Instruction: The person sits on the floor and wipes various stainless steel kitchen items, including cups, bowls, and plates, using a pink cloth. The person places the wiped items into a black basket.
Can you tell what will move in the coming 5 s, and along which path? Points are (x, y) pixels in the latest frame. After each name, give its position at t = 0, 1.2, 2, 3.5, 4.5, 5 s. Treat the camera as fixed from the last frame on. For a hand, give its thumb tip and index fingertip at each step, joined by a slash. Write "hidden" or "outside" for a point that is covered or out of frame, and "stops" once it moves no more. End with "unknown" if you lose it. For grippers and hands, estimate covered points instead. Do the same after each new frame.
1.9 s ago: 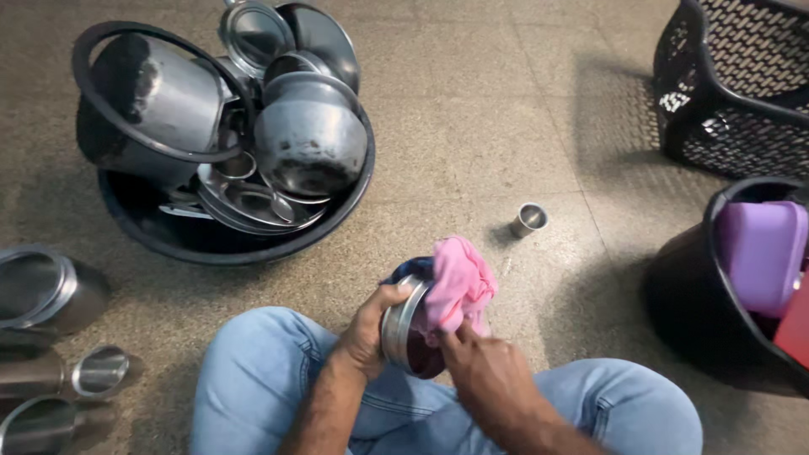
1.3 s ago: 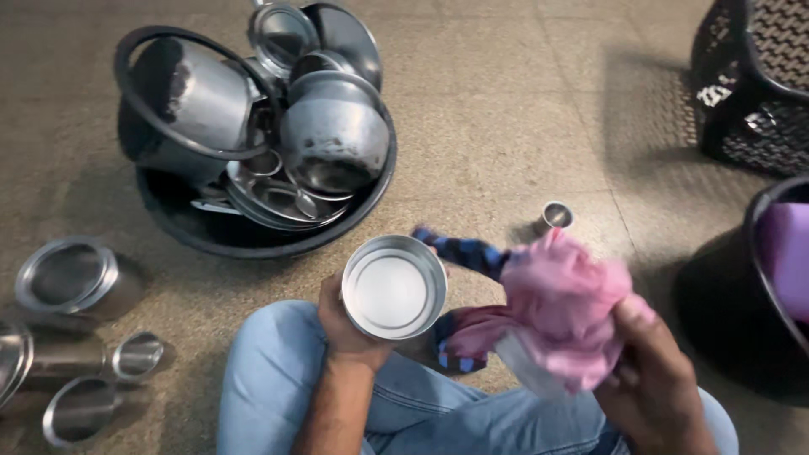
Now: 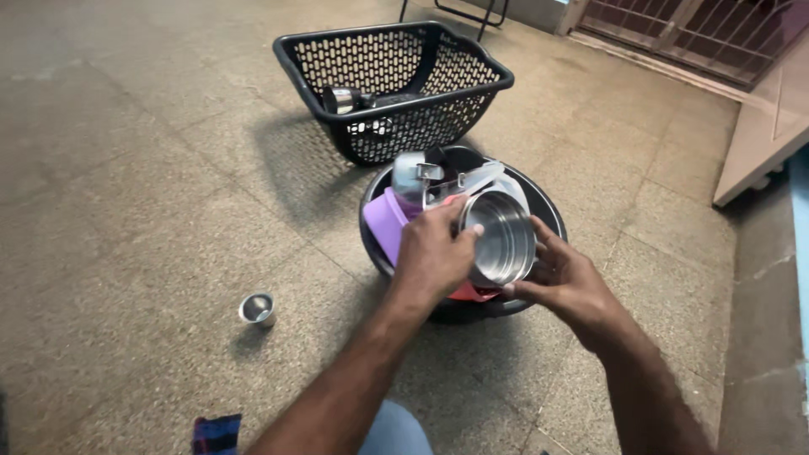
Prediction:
small steel bowl: (497, 239) (560, 155) (203, 305) stops
small steel bowl: hidden hidden hidden outside outside (209, 267)
left hand: (479, 226)/(464, 196) (519, 224)/(539, 173) (420, 286)/(428, 272) outside outside (210, 357)/(213, 330)
right hand: (508, 288)/(533, 218) (574, 182)/(558, 197) (479, 273)/(479, 267) outside outside (255, 262)/(278, 251)

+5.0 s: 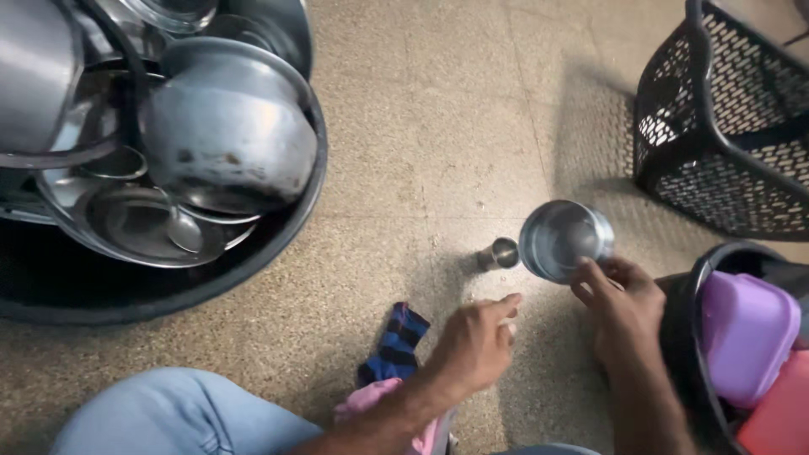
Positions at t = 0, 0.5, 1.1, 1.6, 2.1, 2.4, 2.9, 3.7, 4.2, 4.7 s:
small steel bowl: (565, 241) (539, 236) (546, 242) (510, 268) (346, 353) (333, 376) (363, 420) outside (380, 417) (332, 420)
pink cloth with blue striped sleeves: (383, 398) (383, 398) (383, 398) (383, 398) (383, 398) (398, 420) (450, 401) (427, 334) outside outside
left hand: (506, 322)/(516, 295) (516, 344)/(519, 309) (506, 353)/(509, 317) (418, 294)/(437, 276) (257, 339)/(344, 304) (247, 369)/(330, 299) (355, 389)/(403, 374) (339, 391)/(404, 392) (356, 441)/(401, 352) (256, 406)/(340, 336)
right hand: (589, 260)/(600, 258) (542, 266)/(573, 250) (546, 271)/(575, 259) (561, 299)/(529, 296) (424, 397)/(421, 385) outside/(446, 446) outside/(342, 445) outside/(390, 419) outside outside

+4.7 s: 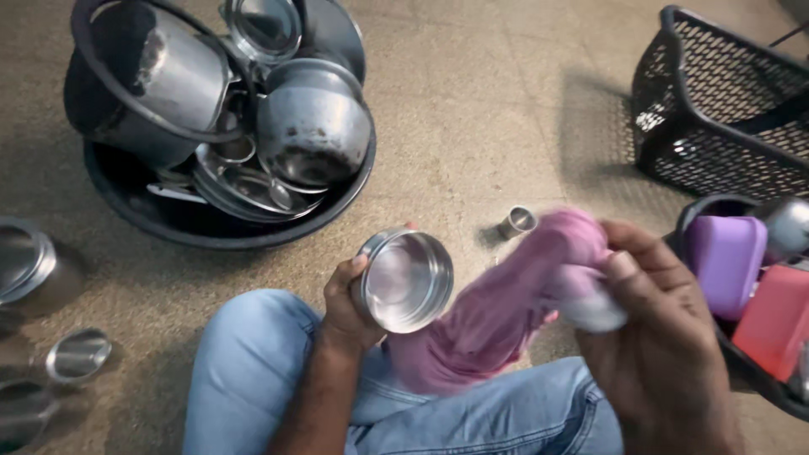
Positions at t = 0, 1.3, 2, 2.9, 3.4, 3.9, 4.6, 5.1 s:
small steel bowl: (403, 279) (424, 284) (427, 302) (440, 283) (421, 317) (418, 278) (453, 280) (417, 287)
pink cloth with blue striped sleeves: (512, 301) (459, 294) (447, 244) (454, 323) (438, 249) (436, 282) (499, 321) (455, 302)
left hand: (357, 257)/(404, 231) (415, 264)/(450, 262) (429, 252)/(448, 262) (424, 288)/(448, 249) (415, 258)/(453, 270) (418, 268)/(426, 243) (399, 253)/(419, 260) (436, 318)/(444, 314)
right hand: (613, 266)/(595, 237) (446, 341)/(429, 336) (472, 312)/(446, 279) (446, 319)/(432, 292) (479, 313)/(458, 301) (436, 349)/(430, 307) (531, 303)/(510, 285) (455, 322)/(455, 274)

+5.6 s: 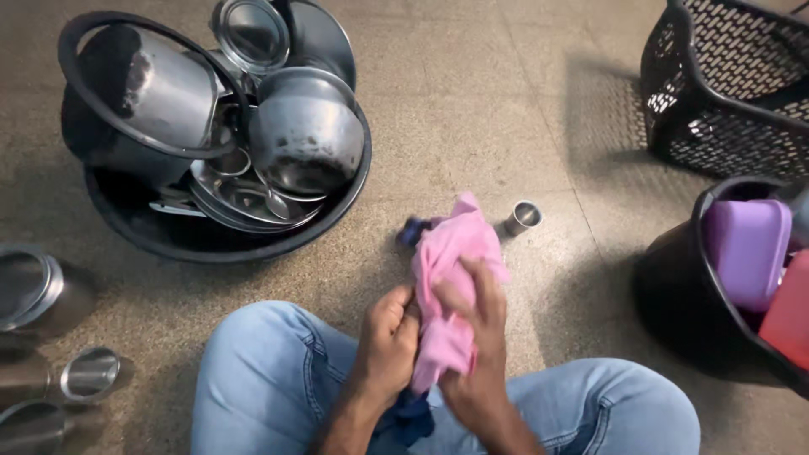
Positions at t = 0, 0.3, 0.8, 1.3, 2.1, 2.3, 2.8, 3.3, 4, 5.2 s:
small steel bowl: (417, 290) (419, 285) (429, 262) (420, 278) (405, 303) (395, 314) (399, 332) (392, 308) (392, 296) outside
pink cloth with blue striped sleeves: (453, 284) (454, 293) (455, 313) (413, 306) (446, 308) (484, 326) (426, 332) (406, 344) (462, 357) (445, 326)
left hand: (414, 307)/(431, 292) (394, 300)/(416, 302) (426, 297)/(428, 299) (403, 305)/(415, 291) (367, 296)/(382, 302) (342, 294)/(367, 279) (365, 297)/(401, 292) (351, 311)/(404, 300) (329, 285)/(396, 270) outside
right hand: (433, 333)/(436, 290) (478, 273)/(453, 254) (472, 301)/(445, 290) (432, 335)/(419, 280) (478, 251)/(442, 238) (505, 268)/(478, 261) (421, 320)/(442, 279) (410, 364)/(406, 315) (499, 357)/(494, 325) outside

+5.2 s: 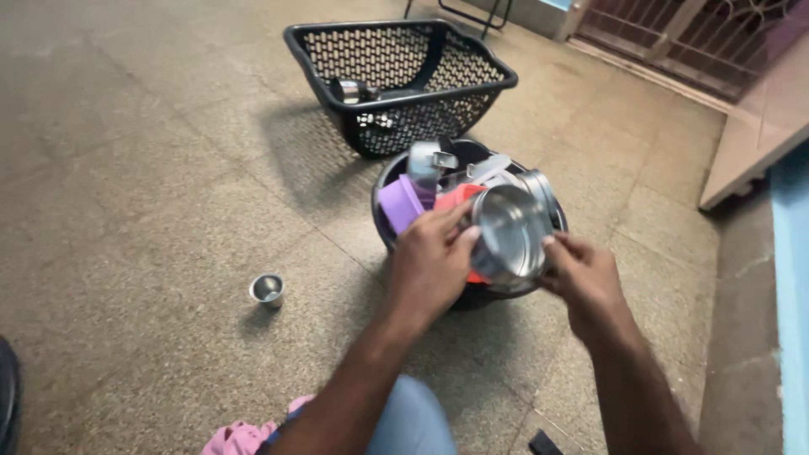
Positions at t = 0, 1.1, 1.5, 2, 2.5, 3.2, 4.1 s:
round steel lid: outside outside outside outside outside (274, 249) (303, 258)
left hand: (474, 236)/(466, 206) (200, 338)/(250, 334) outside outside outside (208, 292)/(206, 283) (286, 287)/(295, 277)

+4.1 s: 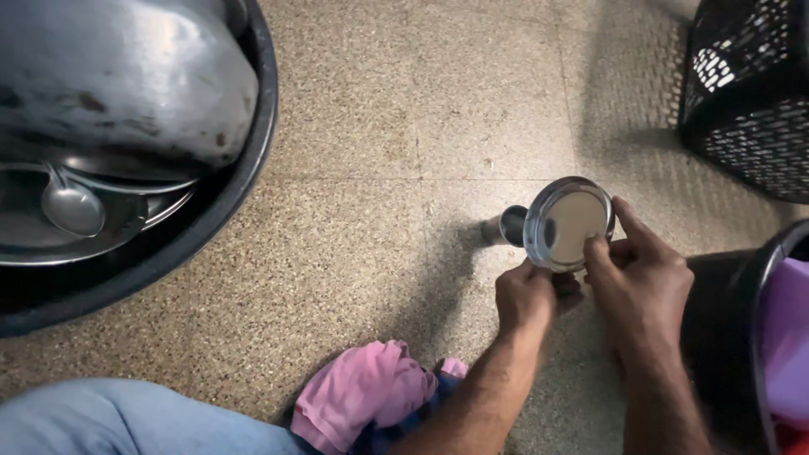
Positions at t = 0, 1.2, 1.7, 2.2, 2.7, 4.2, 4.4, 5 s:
round steel lid: (569, 224) (575, 215) (470, 231) (324, 330) (336, 346) (321, 357) (329, 359) (352, 379)
pink cloth with blue striped sleeves: (369, 397) (369, 397) (369, 397) (388, 402) (426, 435) (330, 365) (352, 373) (362, 381)
left hand: (549, 257)/(567, 254) (549, 260)/(567, 257) (380, 250)/(455, 233) (93, 426)/(273, 354) (156, 441)/(297, 415) (157, 414)/(291, 387) (217, 397)/(323, 417) (261, 415)/(348, 406)
right hand: (595, 243)/(622, 204) (599, 238)/(614, 223) (535, 285)/(518, 301) outside/(403, 413) outside outside/(337, 419) outside/(281, 429) outside

